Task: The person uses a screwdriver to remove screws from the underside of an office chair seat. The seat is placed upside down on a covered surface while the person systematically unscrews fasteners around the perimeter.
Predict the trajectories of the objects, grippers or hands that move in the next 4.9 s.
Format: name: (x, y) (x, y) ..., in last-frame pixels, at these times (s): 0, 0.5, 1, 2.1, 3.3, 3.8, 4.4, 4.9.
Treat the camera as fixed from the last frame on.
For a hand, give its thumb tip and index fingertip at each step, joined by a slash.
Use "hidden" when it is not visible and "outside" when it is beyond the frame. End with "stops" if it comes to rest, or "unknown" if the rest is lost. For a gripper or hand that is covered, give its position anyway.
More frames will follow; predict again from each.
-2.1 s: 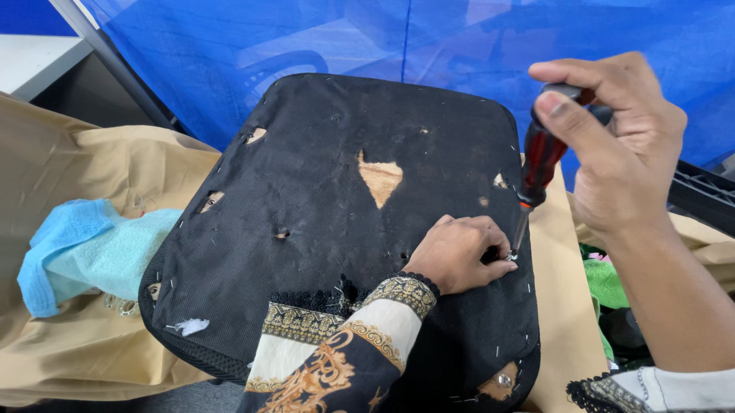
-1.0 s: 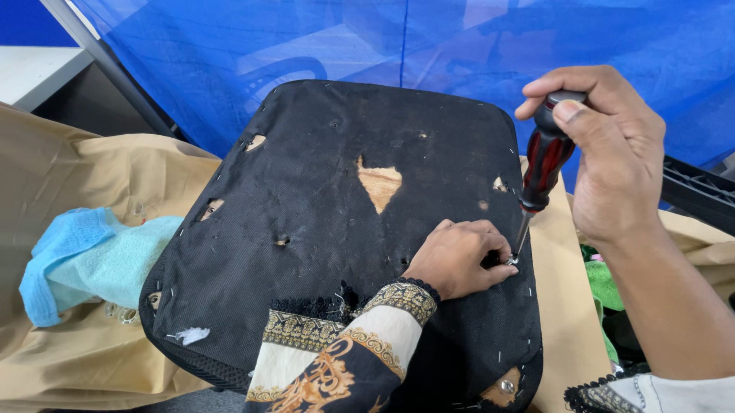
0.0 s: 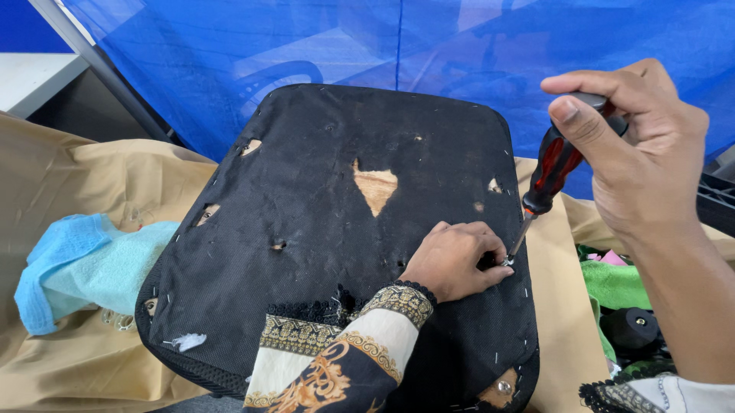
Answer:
red and black screwdriver: (549, 180) (568, 177) (554, 175) (544, 178) (557, 175) (565, 176) (528, 187) (532, 219)
left hand: (508, 275)/(498, 263) (508, 276)/(498, 262) (508, 274)/(495, 261) (507, 274)/(495, 264) (506, 274)/(498, 262) (507, 275)/(498, 263) (494, 248)/(479, 245) (504, 275)/(483, 236)
right hand: (550, 109)/(553, 91) (630, 100)/(585, 84) (569, 98)/(575, 61) (586, 109)/(553, 90) (567, 93)/(578, 76) (626, 92)/(586, 67) (541, 125)/(539, 111) (533, 173)/(566, 161)

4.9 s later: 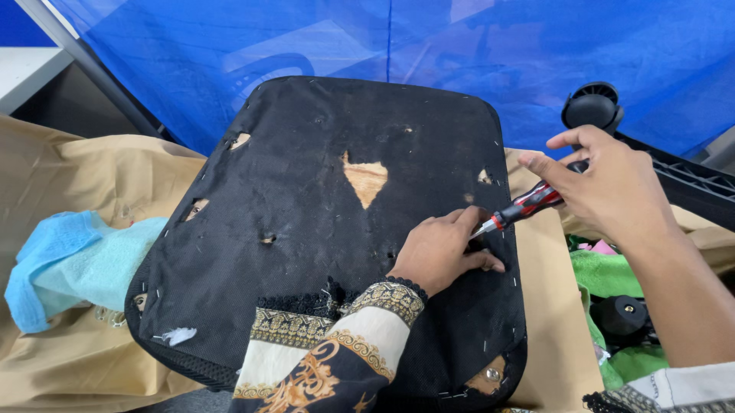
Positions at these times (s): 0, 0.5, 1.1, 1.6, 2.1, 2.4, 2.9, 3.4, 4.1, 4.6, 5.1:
red and black screwdriver: (526, 206) (491, 206) (379, 185) (348, 174) (316, 153) (320, 152) (308, 147) (324, 125) (354, 134) (371, 125) (361, 150)
small silver screw: hidden hidden hidden hidden hidden hidden hidden hidden (391, 177) (408, 157) hidden
left hand: (498, 263)/(478, 225) (472, 237)/(458, 234) (391, 216)/(381, 216) (354, 200)/(346, 205) (327, 173)/(334, 192) (327, 174)/(332, 188) (315, 165)/(316, 171) (329, 147)/(332, 156) (360, 154)/(350, 154) (376, 147)/(370, 149) (362, 174)/(355, 172)
right hand: (526, 161)/(560, 148) (516, 167)/(513, 161) (404, 208)/(387, 205) (362, 222)/(359, 215) (351, 195)/(345, 201) (348, 198)/(341, 201) (331, 185)/(330, 182) (345, 162)/(349, 159) (399, 169)/(404, 161) (407, 155)/(409, 153) (373, 135)/(366, 154)

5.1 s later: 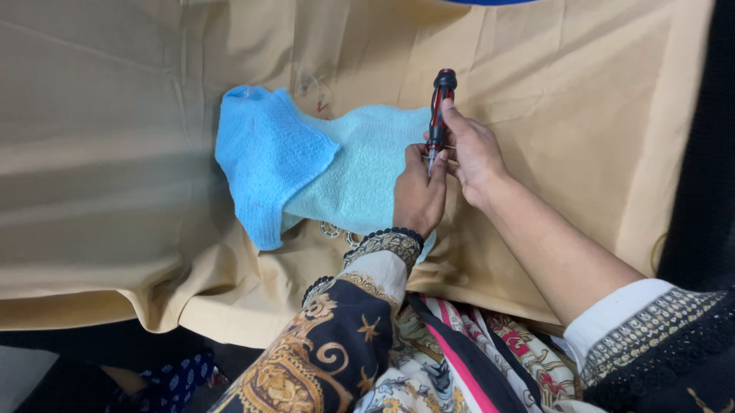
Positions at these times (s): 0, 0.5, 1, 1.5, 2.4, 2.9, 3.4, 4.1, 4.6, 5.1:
red and black screwdriver: (438, 128) (461, 99) (524, 110) (563, 140) (693, 182) outside outside outside outside outside
small silver screw: (635, 382) (635, 382) (635, 382) (635, 382) (635, 382) (635, 382) (635, 382) outside outside outside
left hand: (442, 154)/(429, 152) (441, 157)/(435, 162) (433, 185)/(425, 171) (499, 221)/(508, 215) (621, 321)/(602, 249) (683, 379)/(676, 274) (697, 391)/(709, 310) outside/(723, 339) (727, 356)/(709, 331) (730, 358)/(706, 332)
right hand: (453, 111)/(442, 132) (445, 94)/(447, 97) (510, 92)/(517, 90) (546, 128)/(556, 116) (704, 125)/(703, 144) outside outside outside outside outside

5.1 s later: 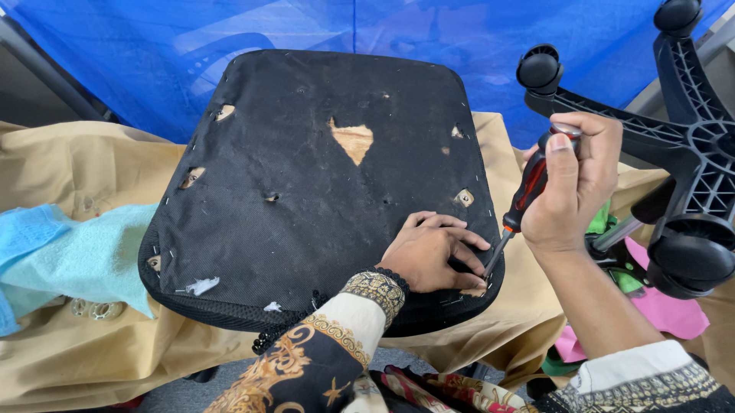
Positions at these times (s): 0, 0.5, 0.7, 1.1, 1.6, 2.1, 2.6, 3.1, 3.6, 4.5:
red and black screwdriver: (526, 195) (526, 201) (528, 201) (529, 205) (507, 201) (500, 209) (509, 209) (516, 210) (525, 209) (513, 204)
right hand: (559, 139)/(559, 133) (566, 133)/(552, 137) (569, 134)/(556, 138) (573, 138)/(556, 139) (535, 130)/(520, 136) (521, 147)/(498, 160) (517, 131)/(522, 145) (536, 142)/(535, 147) (570, 151)/(542, 143) (522, 125)/(518, 129)

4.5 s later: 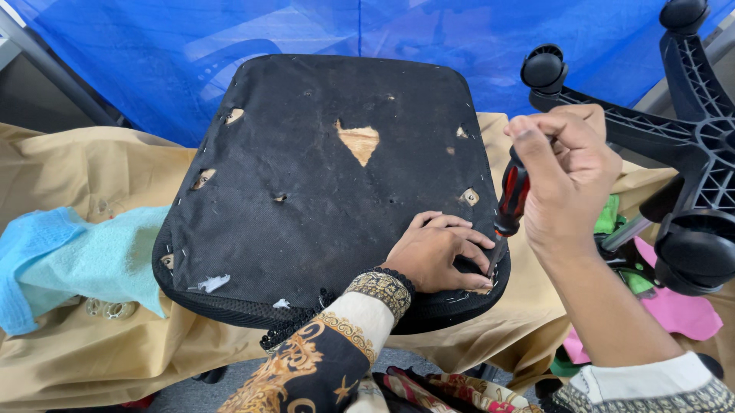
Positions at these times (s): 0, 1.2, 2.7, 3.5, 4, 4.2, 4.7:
red and black screwdriver: (512, 201) (516, 196) (518, 196) (525, 195) (529, 197) (521, 194) (528, 199)
right hand: (520, 123)/(516, 127) (559, 130)/(527, 131) (537, 116)/(526, 128) (543, 112)/(542, 122) (549, 118)/(564, 129) (548, 115)/(543, 119) (544, 133)/(546, 145)

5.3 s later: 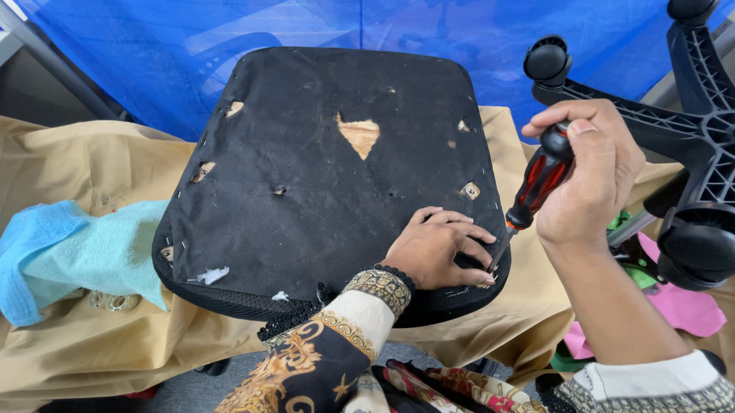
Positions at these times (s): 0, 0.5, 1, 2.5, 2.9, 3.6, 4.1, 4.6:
red and black screwdriver: (533, 193) (526, 192) (524, 190) (526, 188) (529, 188) (530, 190) (533, 191) (517, 195)
right hand: (583, 127)/(545, 131) (561, 115)/(559, 101) (532, 111)/(534, 127) (562, 115)/(535, 112) (576, 123)/(539, 119) (567, 111)/(543, 121) (579, 115)/(550, 117) (549, 130)/(518, 128)

